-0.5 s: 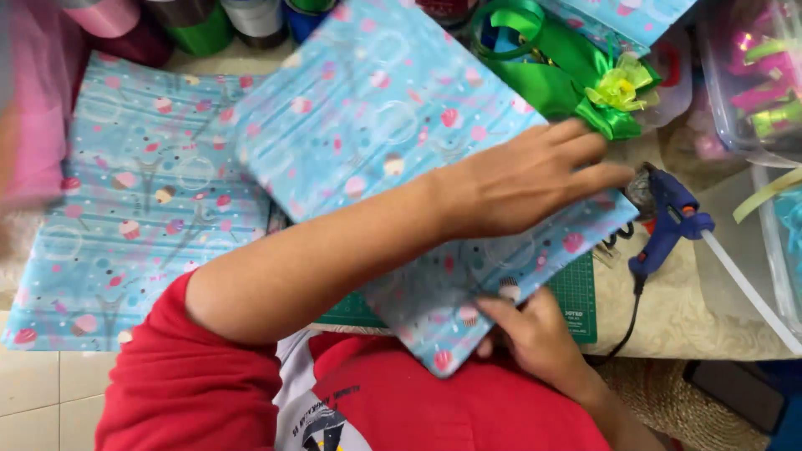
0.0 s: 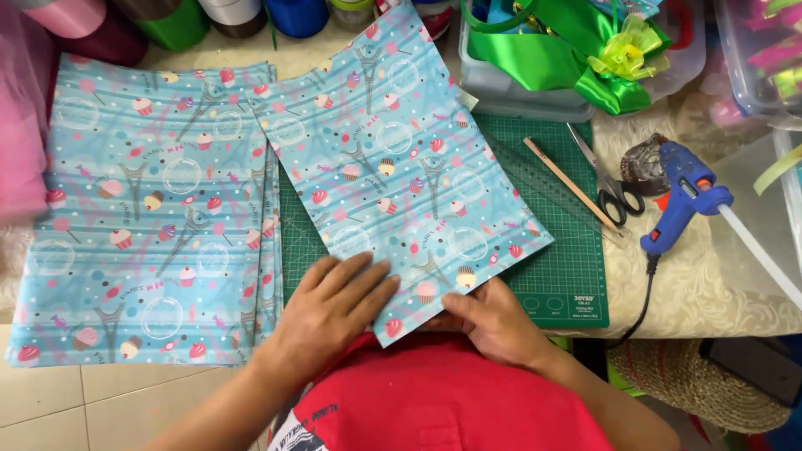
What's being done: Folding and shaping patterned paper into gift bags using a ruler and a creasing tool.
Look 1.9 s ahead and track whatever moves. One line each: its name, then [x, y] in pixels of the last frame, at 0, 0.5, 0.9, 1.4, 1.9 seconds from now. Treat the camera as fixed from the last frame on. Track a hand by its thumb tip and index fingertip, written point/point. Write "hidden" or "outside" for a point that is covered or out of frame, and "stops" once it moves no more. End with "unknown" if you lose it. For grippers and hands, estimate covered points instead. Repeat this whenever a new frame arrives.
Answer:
blue cupcake-patterned paper sheet: [399, 175] [387, 194] [392, 193] [368, 191] [352, 183]
wooden creasing stick: [571, 187] [571, 187] [571, 187] [583, 173] [549, 201]
transparent green ruler: [541, 183] [541, 183] [541, 183] [514, 161] [577, 234]
left hand: [376, 297]/[395, 279] [329, 313]/[350, 295] [336, 304]/[352, 294] [370, 316]/[383, 303] [400, 307]/[415, 280]
right hand: [445, 298]/[436, 262] [503, 256]/[499, 228] [517, 241]/[503, 225] [540, 186]/[538, 165] [562, 230]/[541, 210]

